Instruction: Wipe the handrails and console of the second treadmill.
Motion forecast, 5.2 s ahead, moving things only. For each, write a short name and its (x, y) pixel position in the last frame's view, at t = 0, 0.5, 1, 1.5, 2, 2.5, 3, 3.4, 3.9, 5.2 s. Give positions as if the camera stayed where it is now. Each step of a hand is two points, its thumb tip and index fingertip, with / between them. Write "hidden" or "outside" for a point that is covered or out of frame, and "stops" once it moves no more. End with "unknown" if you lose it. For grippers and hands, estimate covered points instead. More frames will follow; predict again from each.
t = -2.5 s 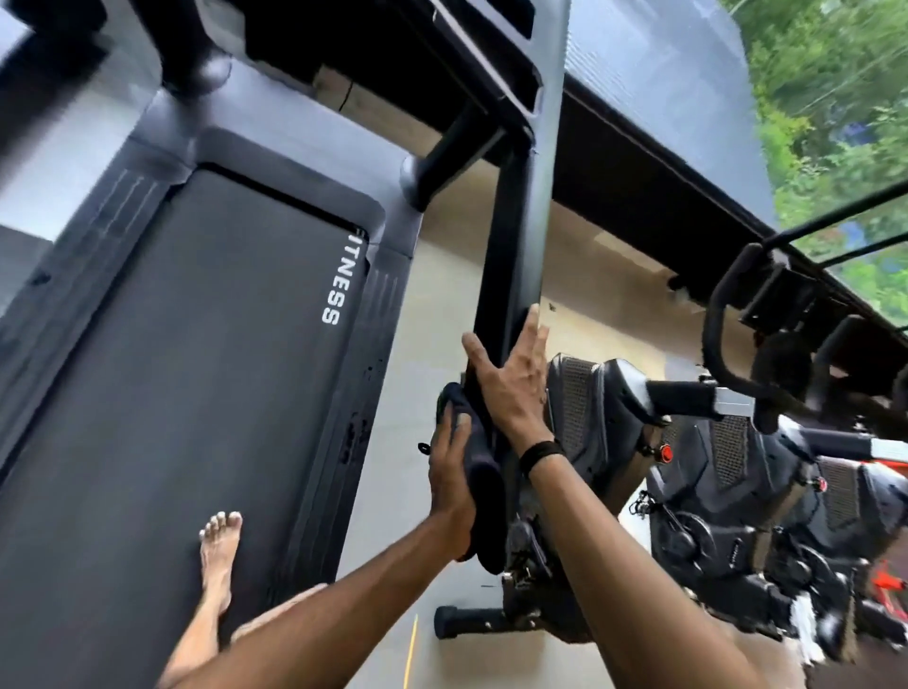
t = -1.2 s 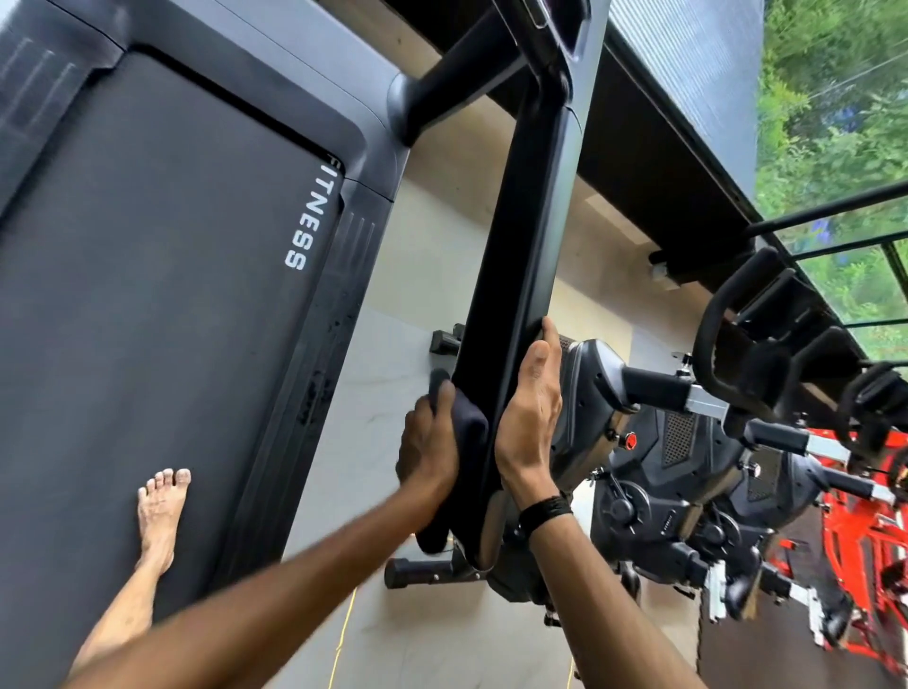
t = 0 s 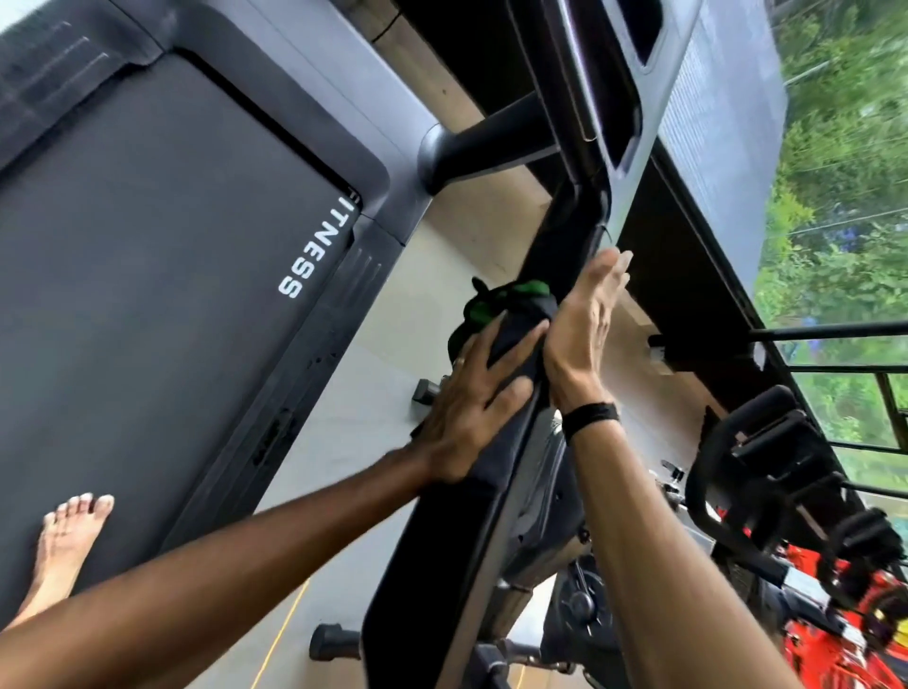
gray and green microfiber cloth: (508, 334) (516, 304) (523, 278) (443, 501) outside outside hidden hidden hidden hidden

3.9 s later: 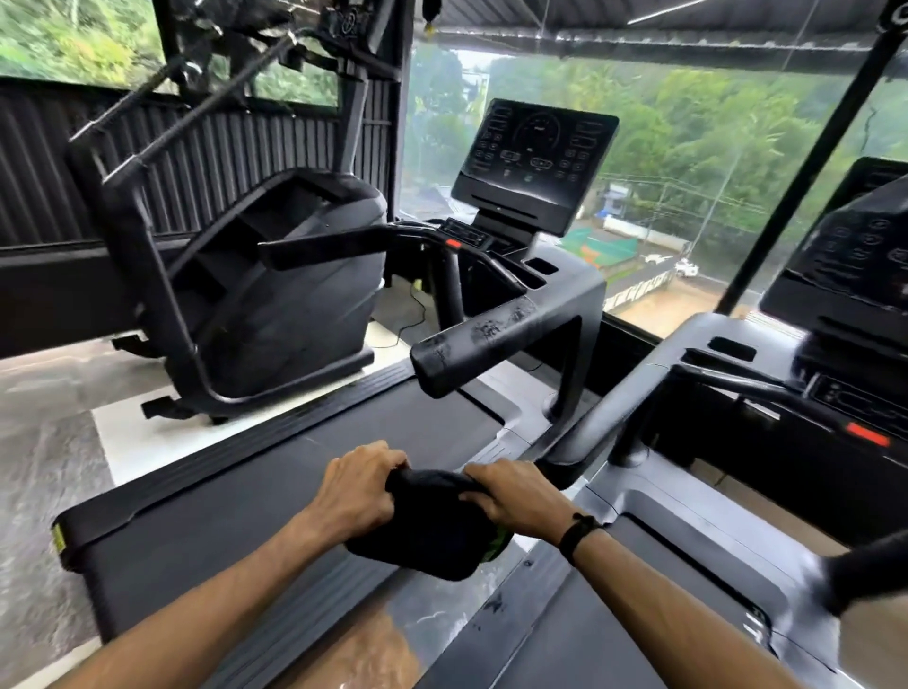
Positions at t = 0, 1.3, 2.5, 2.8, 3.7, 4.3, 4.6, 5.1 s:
gray and green microfiber cloth: (430, 523) (461, 329) (438, 353) (447, 388) (467, 392) (459, 339) (484, 330) (492, 337)
left hand: (388, 487)/(407, 471) (455, 305)/(467, 306) (447, 336)/(438, 355) (451, 330)/(441, 336) (442, 325)/(442, 337) (438, 315)/(440, 335) (464, 300)/(456, 317) (468, 307)/(458, 321)
right hand: (460, 488)/(475, 483) (440, 326)/(454, 340) (451, 338)/(472, 343) (462, 377)/(451, 382) (475, 383)/(466, 384) (455, 325)/(477, 332) (472, 316)/(494, 316) (501, 325)/(519, 334)

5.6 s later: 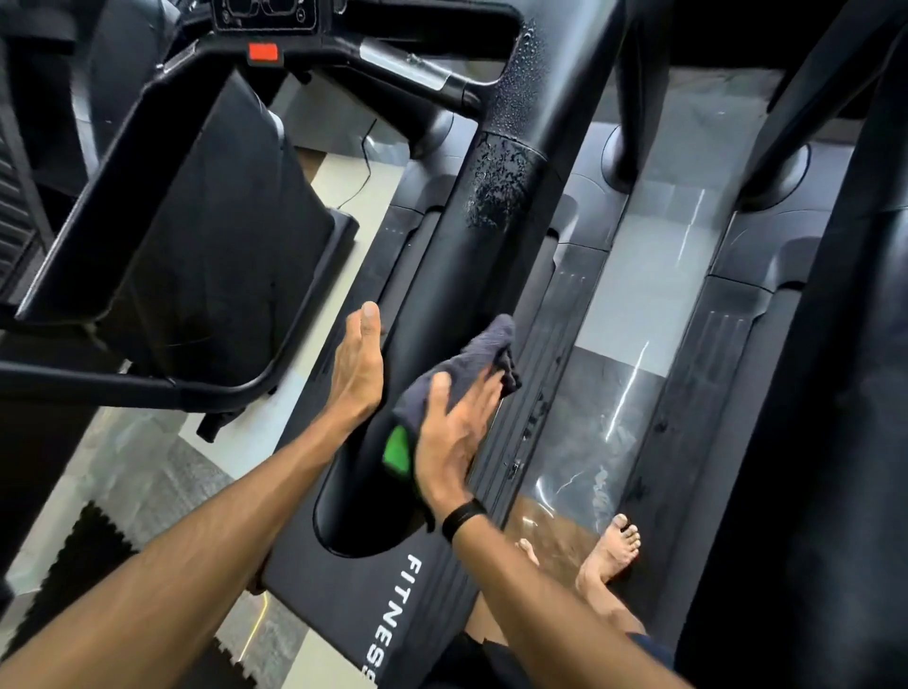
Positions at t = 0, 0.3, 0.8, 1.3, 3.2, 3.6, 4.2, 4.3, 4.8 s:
gray and green microfiber cloth: (443, 395) (440, 355) (452, 310) (472, 335) (488, 182) (493, 173) (503, 158) (510, 136) (566, 173)
left hand: (368, 302)/(381, 309) (365, 301)/(389, 318) (388, 313)/(403, 350) (395, 319)/(406, 305) (418, 171)/(448, 209) (410, 166)/(447, 211) (447, 166)/(432, 155) (469, 139)/(448, 124) (515, 13)/outside
right hand: (443, 369)/(493, 357) (394, 344)/(428, 292) (420, 297)/(463, 252) (467, 299)/(507, 292) (445, 180)/(464, 131) unknown

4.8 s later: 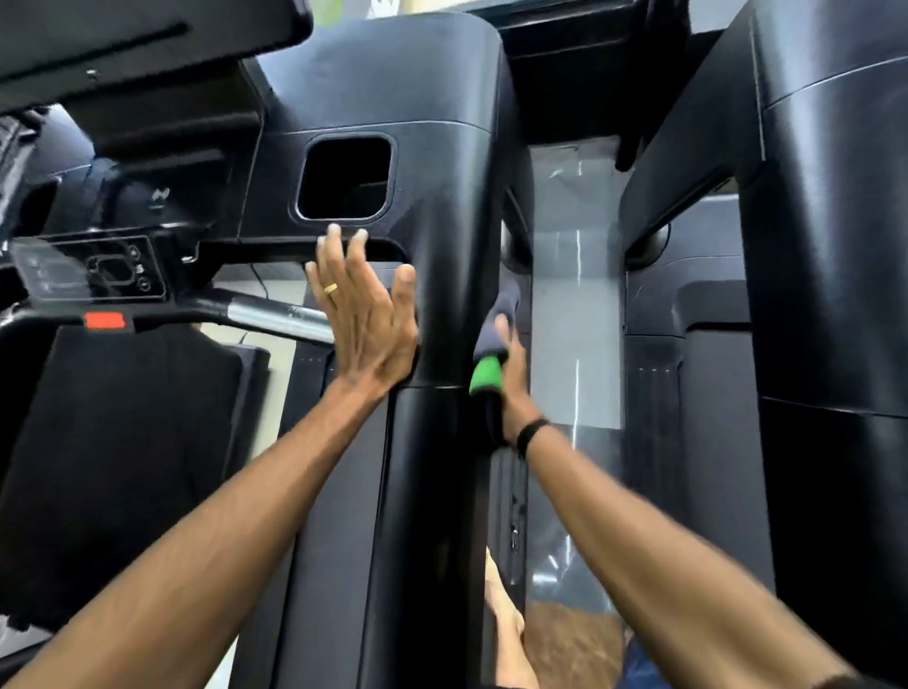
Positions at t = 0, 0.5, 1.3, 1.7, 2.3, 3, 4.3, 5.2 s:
gray and green microfiber cloth: (491, 355) (442, 253) (466, 249) (470, 113) (455, 120) (487, 173) (480, 57) (441, 162)
left hand: (401, 267)/(363, 240) (388, 261)/(363, 239) (409, 139)/(375, 118) (421, 139)/(383, 117) (424, 138)/(386, 111) (424, 128)/(386, 107) (414, 132)/(386, 112) (425, 163)/(381, 128)
right hand: (491, 320)/(495, 317) (406, 251)/(407, 204) (435, 230)/(459, 192) (445, 105)/(465, 69) (408, 117)/(421, 73) (484, 126)/(509, 127) (462, 46)/(490, 26) (415, 182)/(412, 134)

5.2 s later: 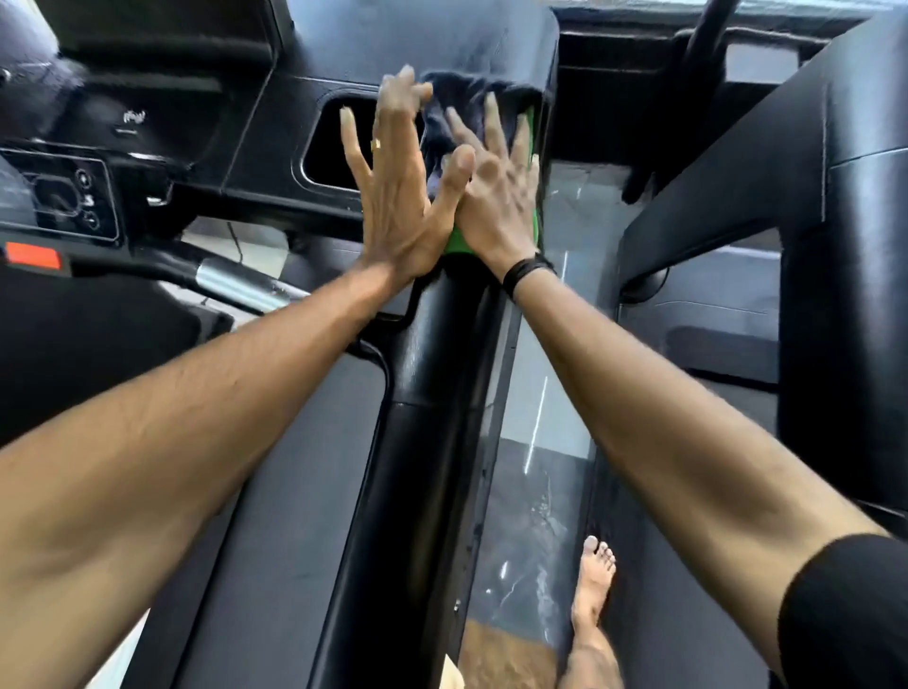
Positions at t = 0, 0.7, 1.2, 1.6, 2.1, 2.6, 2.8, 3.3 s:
gray and green microfiber cloth: (480, 149) (455, 437) (456, 296) (445, 295) (365, 531) outside outside outside
left hand: (476, 143)/(424, 93) (430, 437)/(389, 349) (410, 408)/(366, 337) (353, 421)/(318, 346) (221, 613)/(257, 521) outside outside outside
right hand: (447, 166)/(453, 110) (415, 454)/(450, 381) (400, 297)/(427, 236) (394, 312)/(411, 250) (312, 565)/(339, 470) outside/(278, 686) outside outside

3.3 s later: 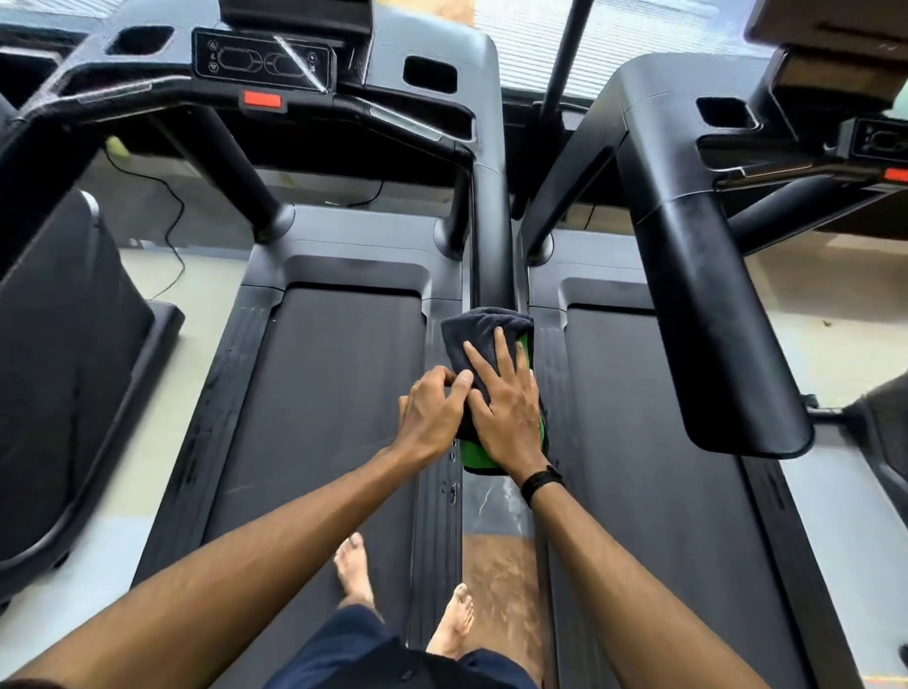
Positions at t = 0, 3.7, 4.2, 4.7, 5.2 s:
gray and green microfiber cloth: (491, 381) (482, 373) (467, 387) (475, 358) (474, 313)
left hand: (467, 365)/(464, 392) (470, 361)/(477, 354) (466, 382)/(465, 363) (463, 353)/(477, 356) (471, 308)/(470, 298)
right hand: (469, 384)/(467, 341) (472, 296)/(490, 266) (472, 297)/(488, 269) (473, 295)/(489, 268) (484, 288)/(494, 266)

